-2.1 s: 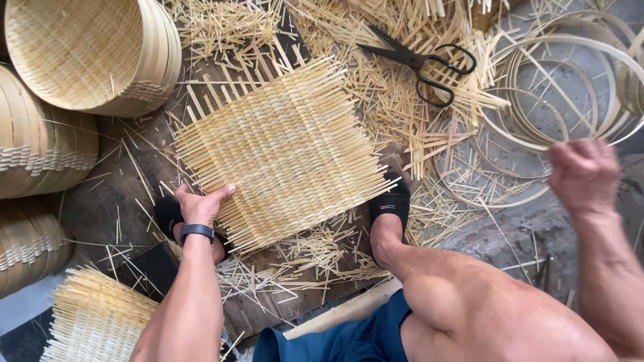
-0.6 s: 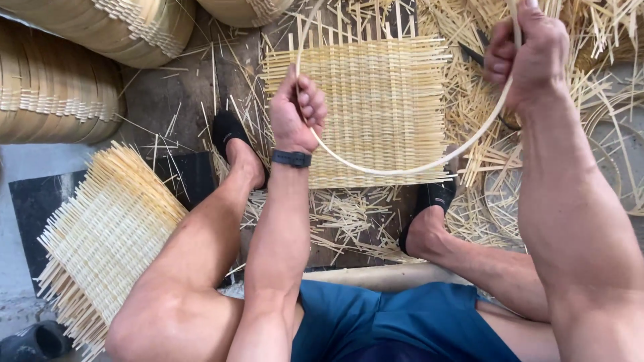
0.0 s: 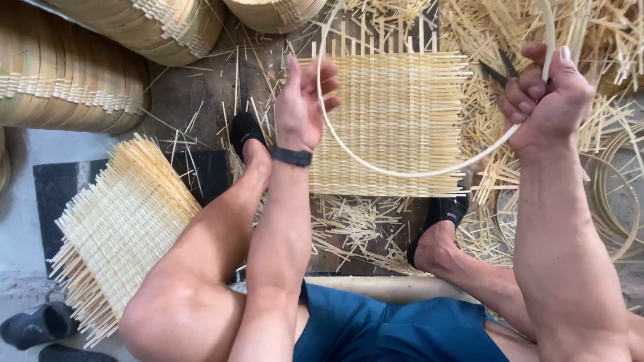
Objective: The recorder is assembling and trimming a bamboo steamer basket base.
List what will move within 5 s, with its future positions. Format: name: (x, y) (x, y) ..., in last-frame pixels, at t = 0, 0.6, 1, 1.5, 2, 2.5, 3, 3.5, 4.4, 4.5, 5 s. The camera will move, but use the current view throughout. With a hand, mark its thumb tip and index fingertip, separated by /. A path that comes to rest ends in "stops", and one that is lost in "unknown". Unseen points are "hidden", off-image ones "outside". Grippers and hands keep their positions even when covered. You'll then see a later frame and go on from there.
woven bamboo mat (basket base): (382, 123) (382, 123) (382, 123) (382, 123) (382, 123) (382, 123) (382, 123) (381, 108) (378, 117) (377, 118) (377, 110)
thin bamboo hoop: (433, 65) (407, 64) (390, 100) (376, 119) (376, 122) (377, 128) (373, 139) (380, 119) (377, 123) (375, 125) (376, 115)
left hand: (288, 54)/(324, 62) (301, 86)/(316, 101) (294, 83)/(307, 98) (312, 122)/(308, 110) (314, 126)/(309, 118) (316, 130)/(312, 127) (312, 139)/(307, 136) (379, 66)/(375, 49) (377, 63)/(371, 67) (376, 55)/(366, 65) (374, 45)/(358, 67)
right hand: (566, 53)/(526, 62) (515, 73)/(487, 79) (481, 80)/(460, 87) (441, 123)/(445, 117) (440, 125)/(444, 120) (439, 128)/(446, 124) (438, 135)/(442, 132) (356, 188)/(357, 143) (392, 63)/(391, 58) (394, 61)/(394, 66) (413, 50)/(413, 78)

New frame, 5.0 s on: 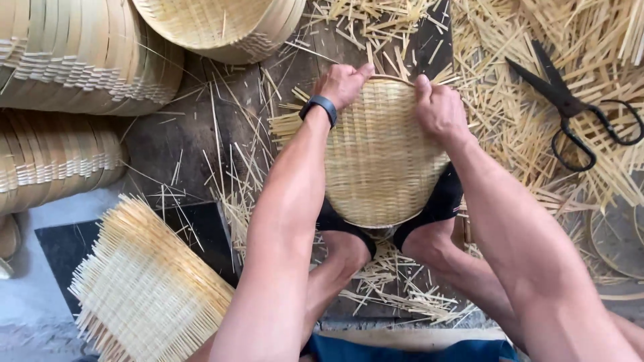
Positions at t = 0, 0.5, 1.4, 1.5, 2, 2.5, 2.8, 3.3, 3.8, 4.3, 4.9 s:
woven bamboo mat (basket base): (380, 151) (383, 161) (381, 173) (375, 165) (373, 151) (376, 155) (384, 151) (382, 159) (381, 160) (370, 168) (372, 165)
thin bamboo hoop: (380, 151) (383, 160) (382, 172) (376, 163) (373, 150) (376, 154) (385, 161) (382, 159) (381, 160) (370, 168) (372, 164)
round dark wooden mold: hidden hidden hidden hidden hidden hidden (384, 151) (382, 159) (381, 160) (370, 168) (372, 164)
large black scissors: (571, 107) (571, 107) (571, 107) (571, 107) (571, 107) (571, 107) (571, 107) (569, 112) (566, 135) (470, 162) (472, 132)
left hand: (372, 69)/(356, 92) (321, 74)/(304, 57) (313, 123)/(319, 137) (312, 121)/(310, 131) (353, 164)/(310, 139) (290, 137)/(297, 140) (259, 139)/(302, 135) (403, 197)/(394, 116) (394, 199)/(407, 126) (396, 127)/(331, 145) (405, 139)/(335, 135)
right hand: (420, 76)/(423, 102) (327, 77)/(336, 78) (347, 138)/(359, 106) (395, 170)/(394, 137) (500, 214)/(514, 199) (441, 154)/(442, 152) (530, 117)/(482, 115) (568, 152)/(614, 123) (553, 174)/(608, 166) (462, 176)/(499, 178) (488, 140)/(509, 130)

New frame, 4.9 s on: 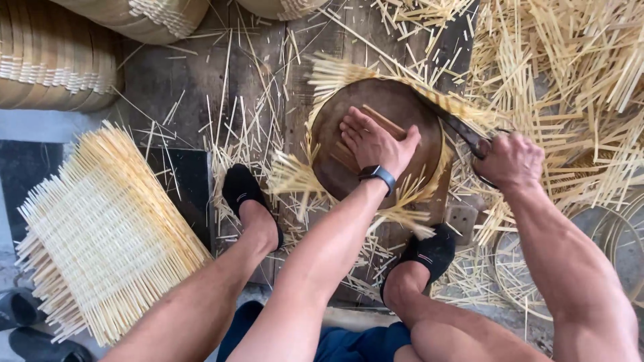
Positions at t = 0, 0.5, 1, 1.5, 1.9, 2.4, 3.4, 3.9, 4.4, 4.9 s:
large black scissors: (468, 136) (471, 126) (472, 123) (466, 125) (469, 120) (478, 122) (448, 95) (490, 163) (472, 131) (480, 127)
left hand: (413, 125)/(347, 107) (411, 149)/(362, 100) (403, 168)/(380, 104) (393, 178)/(396, 116) (381, 176)/(401, 122) (373, 175)/(406, 147) (367, 194)/(395, 183) (426, 146)/(370, 120) (421, 159)/(378, 111) (415, 176)/(393, 114)
right hand: (481, 145)/(501, 140) (486, 151)/(503, 154) (492, 135)/(501, 143) (481, 139)/(497, 151) (482, 138)/(500, 141) (494, 144)/(509, 153) (468, 119)/(493, 105) (490, 188)/(521, 185) (482, 147)/(502, 152) (484, 132)/(506, 109)

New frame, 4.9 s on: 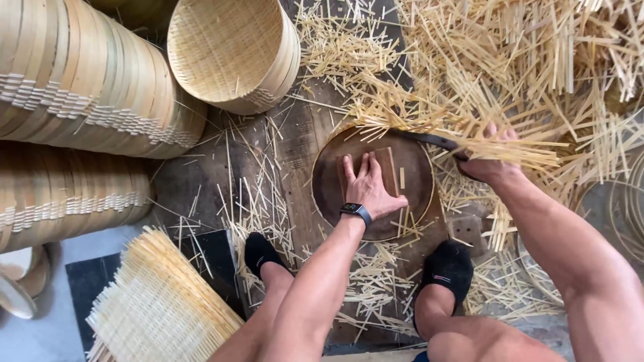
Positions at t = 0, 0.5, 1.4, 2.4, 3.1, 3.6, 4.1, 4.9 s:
woven bamboo mat (basket base): (372, 181) (368, 183) (365, 182) (371, 173) (374, 168) (376, 173) (372, 179) (368, 166)
thin bamboo hoop: (372, 181) (368, 183) (365, 182) (371, 173) (374, 168) (376, 173) (372, 179) (368, 166)
round dark wooden mold: (372, 181) (368, 183) (365, 182) (371, 173) (374, 168) (376, 173) (372, 179) (370, 166)
large black scissors: (443, 144) (429, 134) (433, 136) (556, 167) (519, 144) (493, 127) (518, 85) (503, 107)
heap of bamboo offcuts: (523, 70) (523, 70) (523, 70) (523, 70) (522, 24) outside stops
left hand: (405, 201)/(368, 152) (393, 207)/(374, 157) (372, 211)/(393, 178) (387, 207)/(399, 178) (394, 202)/(401, 169) (398, 200)/(398, 178) (384, 141)/(378, 140) (393, 116)/(384, 115)
right hand: (452, 146)/(465, 121) (438, 151)/(467, 139) (445, 148)/(461, 132) (550, 178)/(577, 181) unknown

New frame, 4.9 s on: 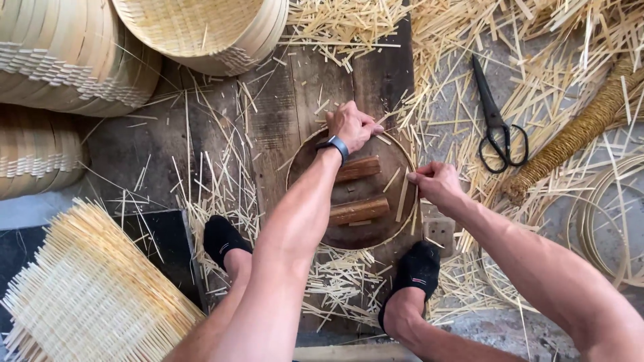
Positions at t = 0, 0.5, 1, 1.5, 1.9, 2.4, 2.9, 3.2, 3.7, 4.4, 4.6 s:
woven bamboo mat (basket base): (352, 188) (353, 191) (365, 189) (360, 195) (366, 194) (367, 199) (395, 174) (396, 180) (356, 177) (328, 159) (345, 186)
thin bamboo hoop: (352, 188) (353, 191) (365, 191) (360, 196) (367, 196) (369, 204) (401, 193) (401, 200) (357, 194) (330, 165) (347, 193)
round dark wooden mold: (354, 188) (353, 194) (366, 199) (361, 205) (370, 207) (394, 242) (440, 297) (428, 328) (419, 331) (316, 350) (316, 350)
left hand: (383, 130)/(373, 128) (305, 155)/(298, 153) (304, 168)/(294, 167) (315, 225)/(310, 227) (343, 240)/(340, 239) (334, 232)/(324, 228) (351, 199)/(343, 158) (356, 196)/(350, 164) (317, 192)/(304, 142) (253, 122)/(257, 122) (274, 136)/(289, 144)
right hand: (409, 175)/(417, 177) (463, 230)/(470, 228) (406, 228)/(408, 232) (403, 229)/(407, 232) (403, 233)/(410, 229) (363, 239)/(384, 199) (349, 204)/(362, 183) (351, 208)/(361, 180) (416, 236)/(412, 207) (403, 235)/(392, 224) (424, 201)/(411, 194)

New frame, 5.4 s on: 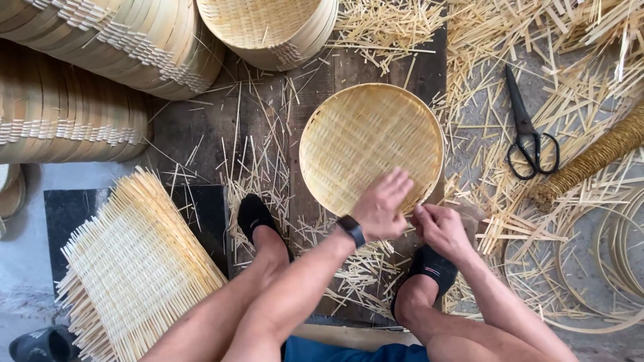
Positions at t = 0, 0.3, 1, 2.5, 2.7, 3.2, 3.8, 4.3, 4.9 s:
woven bamboo mat (basket base): (371, 151) (369, 151) (390, 101) (264, 34) stops
thin bamboo hoop: (371, 151) (369, 151) (391, 101) hidden hidden hidden hidden hidden hidden
pale square woven bamboo mat: (139, 263) (139, 263) (139, 263) (126, 257) (127, 252) (129, 255) (145, 248) (156, 250) (399, 190)
left hand: (399, 205)/(405, 176) (408, 217)/(407, 192) (356, 173)/(364, 166) (184, 235)/(153, 242) (178, 231)/(151, 242) (150, 236)/(141, 243) (214, 223)/(158, 224) (150, 230)/(148, 227) (326, 234)/(362, 212)
right hand: (419, 207)/(416, 220) (415, 205)/(419, 218) (456, 212)/(451, 209) (437, 218)/(435, 217) (441, 218)/(439, 217) (443, 220)/(440, 220) (436, 222)/(435, 221) (440, 222)/(438, 219) (494, 167)/(457, 173)

